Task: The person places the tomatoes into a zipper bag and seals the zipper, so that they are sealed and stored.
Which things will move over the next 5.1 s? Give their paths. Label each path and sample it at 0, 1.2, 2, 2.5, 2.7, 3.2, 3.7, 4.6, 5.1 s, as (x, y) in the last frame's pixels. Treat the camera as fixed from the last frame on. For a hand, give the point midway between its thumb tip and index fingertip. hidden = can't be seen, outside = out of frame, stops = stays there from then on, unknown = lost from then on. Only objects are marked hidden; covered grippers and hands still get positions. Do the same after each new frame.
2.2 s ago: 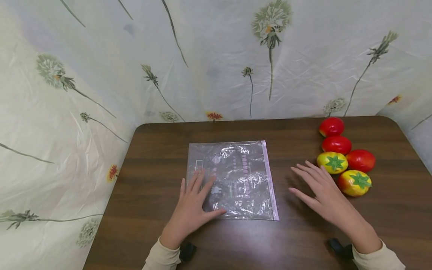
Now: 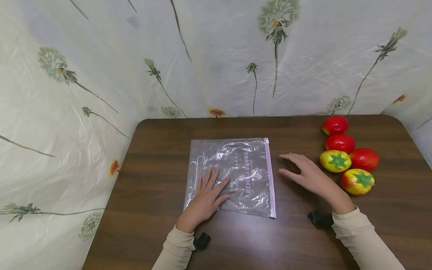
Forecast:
right hand: (286, 163) (278, 157) (275, 154) stops

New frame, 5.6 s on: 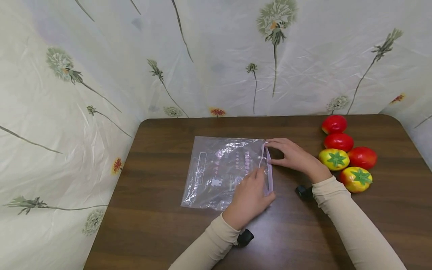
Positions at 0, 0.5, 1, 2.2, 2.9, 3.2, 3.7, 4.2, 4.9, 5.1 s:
clear plastic zipper bag: (229, 173) (228, 172) (228, 171) (227, 170) (227, 167) (226, 167) (223, 166) stops
left hand: (275, 179) (270, 179) (267, 179) (266, 177) (265, 176) (263, 175) (260, 173) stops
right hand: (274, 153) (273, 153) (272, 154) (272, 152) (277, 153) (285, 154) (316, 150) (334, 155) stops

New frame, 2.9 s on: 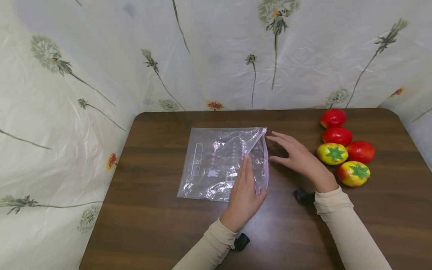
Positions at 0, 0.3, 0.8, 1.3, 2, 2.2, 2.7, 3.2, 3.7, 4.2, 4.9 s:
yellow tomato with green top: (332, 154) (332, 154) (332, 154) (332, 153) (331, 152) (329, 152) (308, 147) (278, 148) (261, 148) (256, 150) (251, 152)
right hand: (276, 148) (284, 149) (316, 145) (333, 150) (333, 151) (331, 151) (312, 148) (284, 149) (267, 148) (265, 150) (266, 155)

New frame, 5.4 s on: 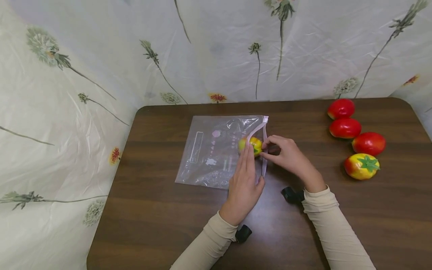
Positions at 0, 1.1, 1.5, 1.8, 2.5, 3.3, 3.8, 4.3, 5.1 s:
yellow tomato with green top: (250, 146) (239, 142) (241, 143) (235, 142) (227, 136) (222, 129) stops
left hand: (264, 160) (265, 160) (265, 161) (265, 161) (263, 159) (259, 157) (258, 156) stops
right hand: (268, 152) (261, 151) (261, 146) (256, 145) (251, 146) (253, 144) (304, 147) (348, 151) (368, 161)

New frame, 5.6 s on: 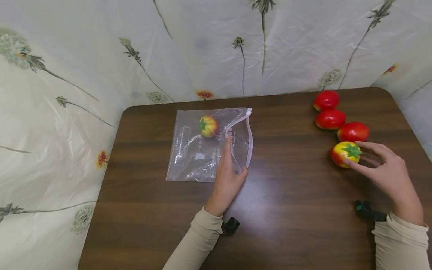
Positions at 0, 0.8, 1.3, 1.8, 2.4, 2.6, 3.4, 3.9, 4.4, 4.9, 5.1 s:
yellow-red tomato with green top: (346, 154) (342, 153) (339, 153) (331, 152) (312, 150) (309, 150) (287, 147) (276, 143) (266, 143) (257, 143) (253, 142)
right hand: (354, 152) (350, 151) (349, 151) (341, 151) (324, 150) (320, 149) (298, 145) (286, 143) (275, 142) (267, 142) (263, 142)

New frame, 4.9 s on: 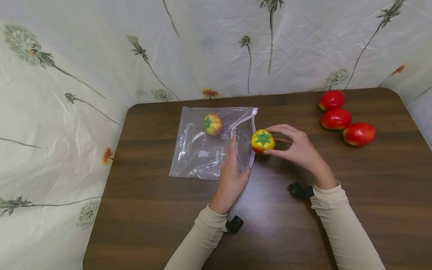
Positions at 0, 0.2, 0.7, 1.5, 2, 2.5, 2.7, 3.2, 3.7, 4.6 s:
yellow-red tomato with green top: (263, 142) (259, 141) (248, 138) (243, 137) (239, 137) (229, 135) (228, 135) (225, 135) (221, 136) (212, 142)
right hand: (272, 142) (268, 141) (257, 138) (252, 137) (254, 141) (249, 143) (248, 143) (246, 143) (243, 140) (240, 143)

